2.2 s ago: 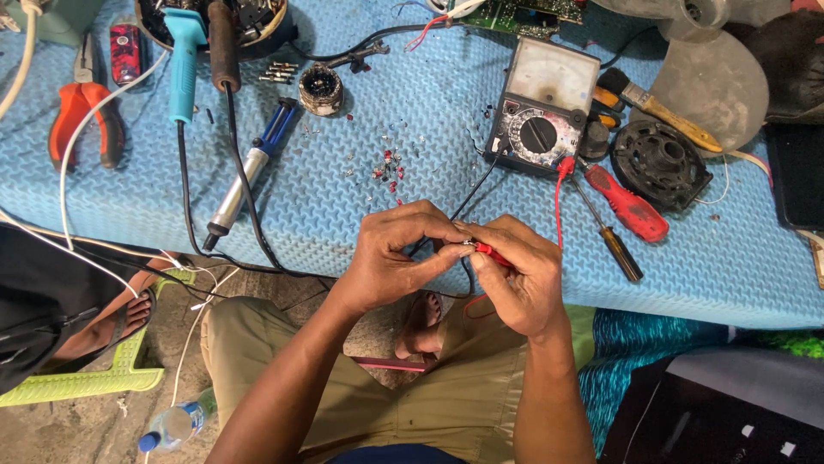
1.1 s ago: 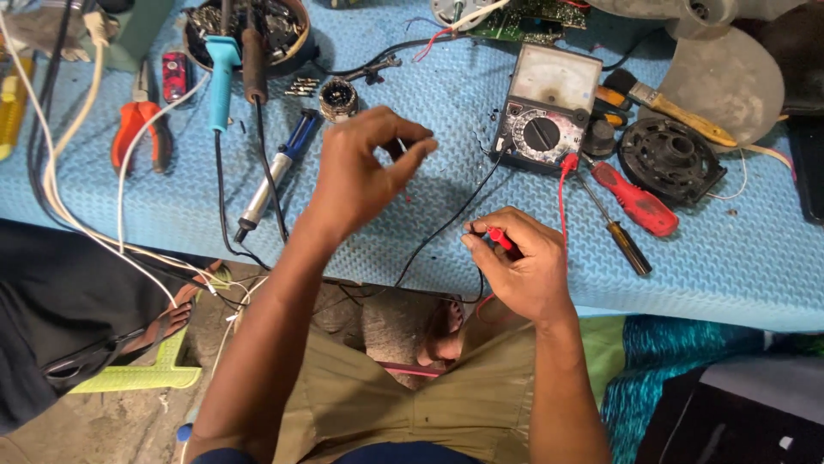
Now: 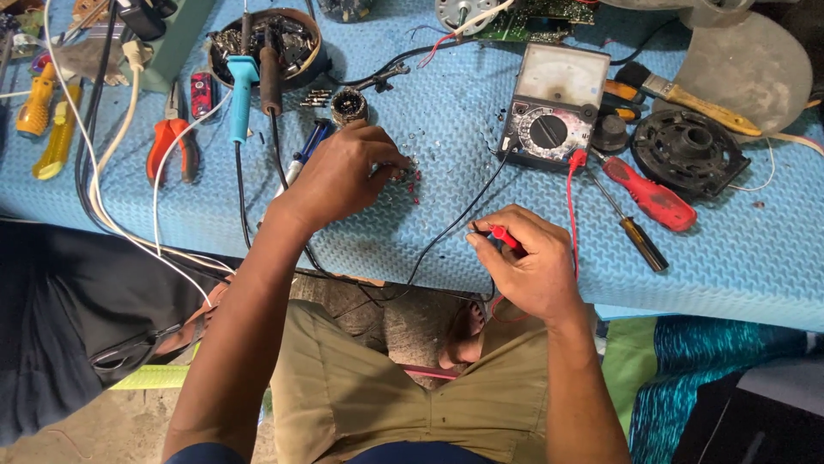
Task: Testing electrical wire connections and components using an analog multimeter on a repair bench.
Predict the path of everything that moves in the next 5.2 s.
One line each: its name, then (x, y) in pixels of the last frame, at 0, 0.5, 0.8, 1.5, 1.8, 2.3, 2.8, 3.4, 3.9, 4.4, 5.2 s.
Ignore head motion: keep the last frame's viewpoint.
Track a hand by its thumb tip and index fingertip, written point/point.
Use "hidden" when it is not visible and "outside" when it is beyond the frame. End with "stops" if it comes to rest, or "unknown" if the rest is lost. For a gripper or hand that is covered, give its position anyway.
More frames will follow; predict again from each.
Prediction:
red multimeter probe: (506, 238) (505, 238) (505, 239) (505, 238) (504, 238) (503, 238) (503, 238) (504, 238) (526, 229) (526, 225) (519, 227)
black multimeter test lead: (447, 231) (445, 231) (447, 230) (447, 230) (445, 230) (444, 231) (444, 231) (443, 232) (486, 207) (481, 208) (478, 209)
tiny LED component: hidden hidden hidden hidden hidden hidden hidden (393, 138) (470, 203) (470, 199) (474, 209)
left hand: (395, 172)/(399, 174) (401, 169)/(402, 168) (401, 169)/(404, 168) (402, 163)/(410, 159) (400, 164)/(406, 165) (393, 167)/(398, 167) (389, 171)/(390, 170) (389, 144)/(390, 139) (467, 207)/(467, 196) (465, 203)/(465, 188) (468, 208)/(472, 198)
right hand: (472, 231)/(475, 229) (472, 231)/(475, 229) (471, 231)/(474, 228) (472, 231)/(473, 228) (471, 231)/(472, 227) (470, 231)/(472, 228) (471, 232)/(472, 228) (469, 231)/(472, 228) (492, 219)/(498, 215) (486, 213)/(493, 206) (479, 223)/(481, 211)

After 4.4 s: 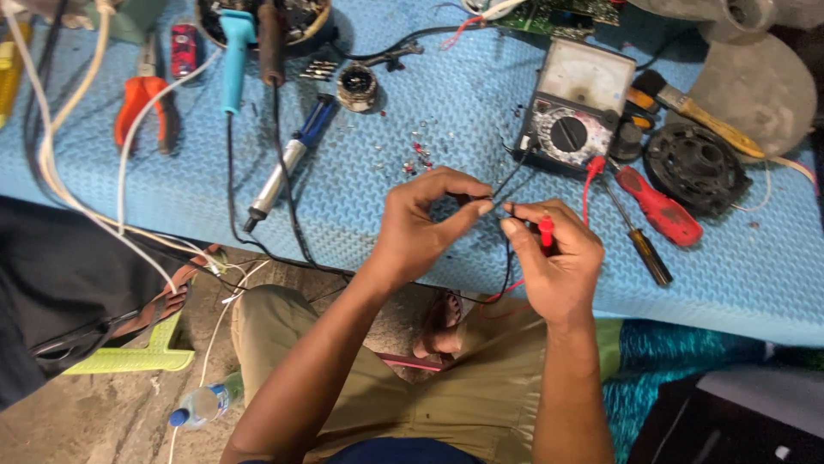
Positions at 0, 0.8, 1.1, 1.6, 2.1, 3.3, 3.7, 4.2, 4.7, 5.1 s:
red multimeter probe: (546, 232) (541, 235) (540, 235) (540, 237) (536, 236) (529, 237) (528, 235) (529, 236) (511, 229) (511, 230)
black multimeter test lead: (500, 210) (499, 213) (496, 212) (499, 214) (495, 215) (493, 211) (494, 215) (492, 215) (491, 229) (489, 228)
tiny LED component: (493, 201) (499, 213) (498, 212) (499, 214) (495, 219) stops
left hand: (486, 205)/(489, 190) (491, 212)/(498, 202) (491, 214)/(496, 207) (491, 218)/(495, 210) (489, 222)/(496, 205) (489, 216)/(493, 199) (491, 218)/(497, 206) stops
right hand: (504, 217)/(512, 209) (498, 227)/(501, 214) (497, 226)/(500, 213) (499, 225)/(501, 214) (497, 223)/(502, 215) (501, 222)/(498, 217) (501, 223)/(496, 220) (503, 222)/(498, 219) (514, 226)/(494, 221) (506, 227)/(491, 215)

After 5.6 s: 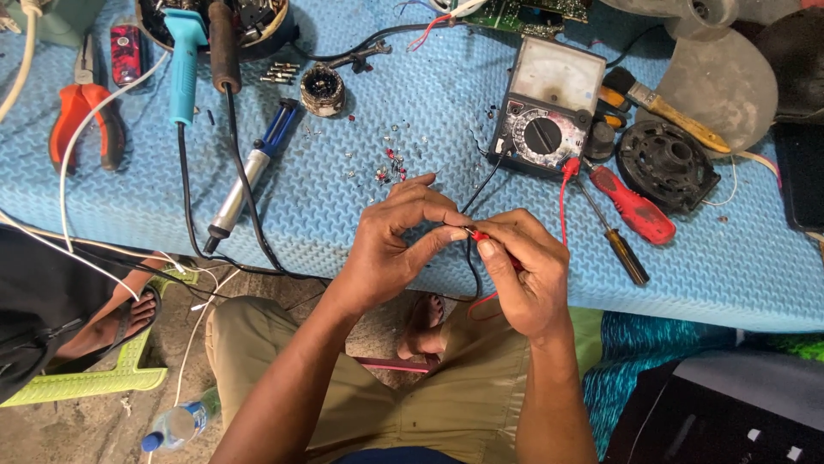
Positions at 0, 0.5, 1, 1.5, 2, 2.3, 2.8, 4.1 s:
red multimeter probe: (489, 241) (503, 250) (510, 249) (503, 250) (503, 252) (503, 252) (509, 249) (501, 253)
right hand: (485, 238)/(469, 227) (462, 249)/(472, 235) (479, 239)/(479, 231) (474, 241)/(476, 235) (475, 240)/(477, 236) (473, 240)/(477, 234) (479, 246)/(482, 225) (489, 244)/(481, 227)

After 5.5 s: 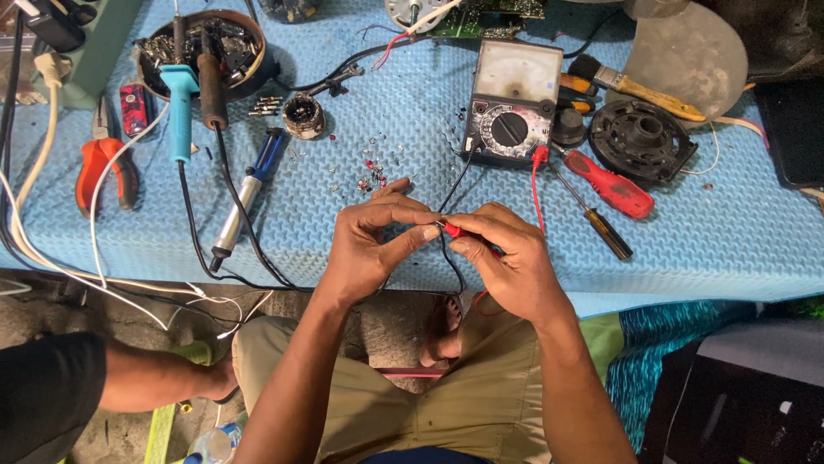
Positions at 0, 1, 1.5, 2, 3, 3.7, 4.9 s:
red multimeter probe: (466, 237) hidden hidden hidden (562, 423) (505, 381) (493, 398)
black multimeter test lead: (443, 244) (410, 261) (394, 275) (392, 286) (400, 280) stops
tiny LED component: (440, 224) hidden hidden hidden hidden hidden (434, 361)
left hand: (438, 230)/(436, 219) (440, 339)/(447, 334) (442, 349)/(449, 350) (410, 358)/(411, 366) (447, 407)/(451, 406) (460, 396)/(458, 396) (427, 365)/(428, 355)

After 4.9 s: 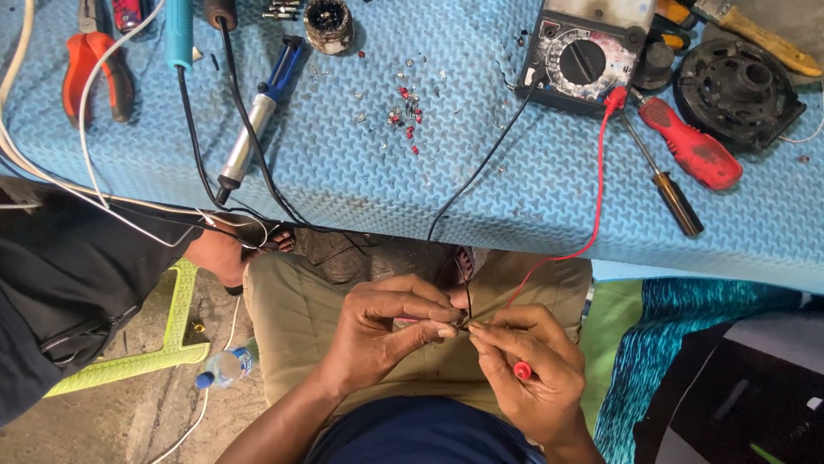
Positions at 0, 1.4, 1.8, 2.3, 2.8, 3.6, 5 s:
red multimeter probe: (521, 370) (511, 367) (511, 370) (508, 371) (506, 372) (485, 340) (515, 209)
black multimeter test lead: (431, 232) (429, 231) (429, 231) (427, 232) (426, 233) (424, 232) (492, 158)
tiny LED component: (460, 325) (458, 323) (458, 324) (453, 325) (452, 329) (457, 324) (479, 187)
left hand: (452, 328)/(454, 317) (452, 324)/(452, 316) (451, 328)/(449, 321) (449, 326)/(447, 319) (446, 330)/(443, 323) (452, 331)/(447, 317) (472, 196)/(477, 180)
right hand: (478, 338)/(478, 326) (469, 335)/(471, 317) (469, 337)/(473, 322) (463, 337)/(470, 326) (462, 340)/(468, 325) (479, 339)/(468, 318) (492, 199)/(494, 178)

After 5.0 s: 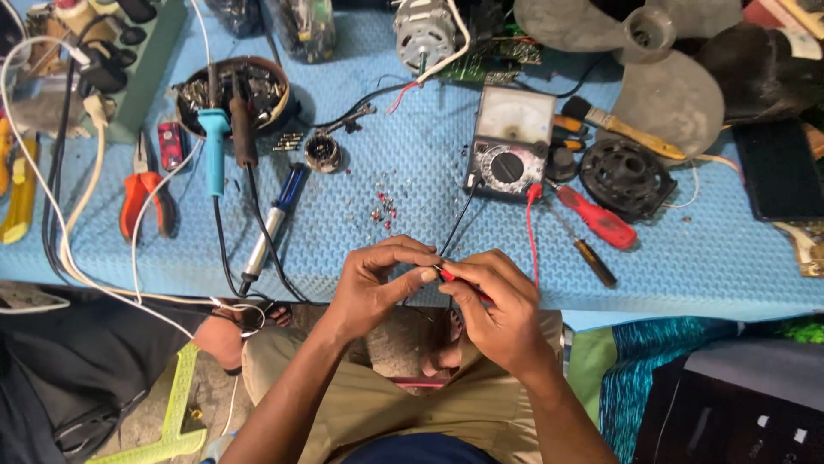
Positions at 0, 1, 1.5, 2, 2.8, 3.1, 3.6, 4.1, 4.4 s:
red multimeter probe: (461, 284) (448, 261) (450, 263) (458, 275) (462, 277) (460, 275) (449, 266) stops
left hand: (433, 276)/(436, 264) (432, 255)/(434, 245) (430, 255)/(432, 248) (430, 258)/(431, 249) (435, 260)/(434, 251) (435, 260)/(434, 251) (432, 255)/(435, 246) (430, 264)/(429, 251) (430, 267)/(427, 256)
right hand: (445, 278)/(444, 264) (437, 268)/(440, 247) (441, 270)/(446, 245) (500, 204)/(503, 192) (509, 161)/(504, 157) (511, 167)/(517, 156) (439, 270)/(439, 255) stops

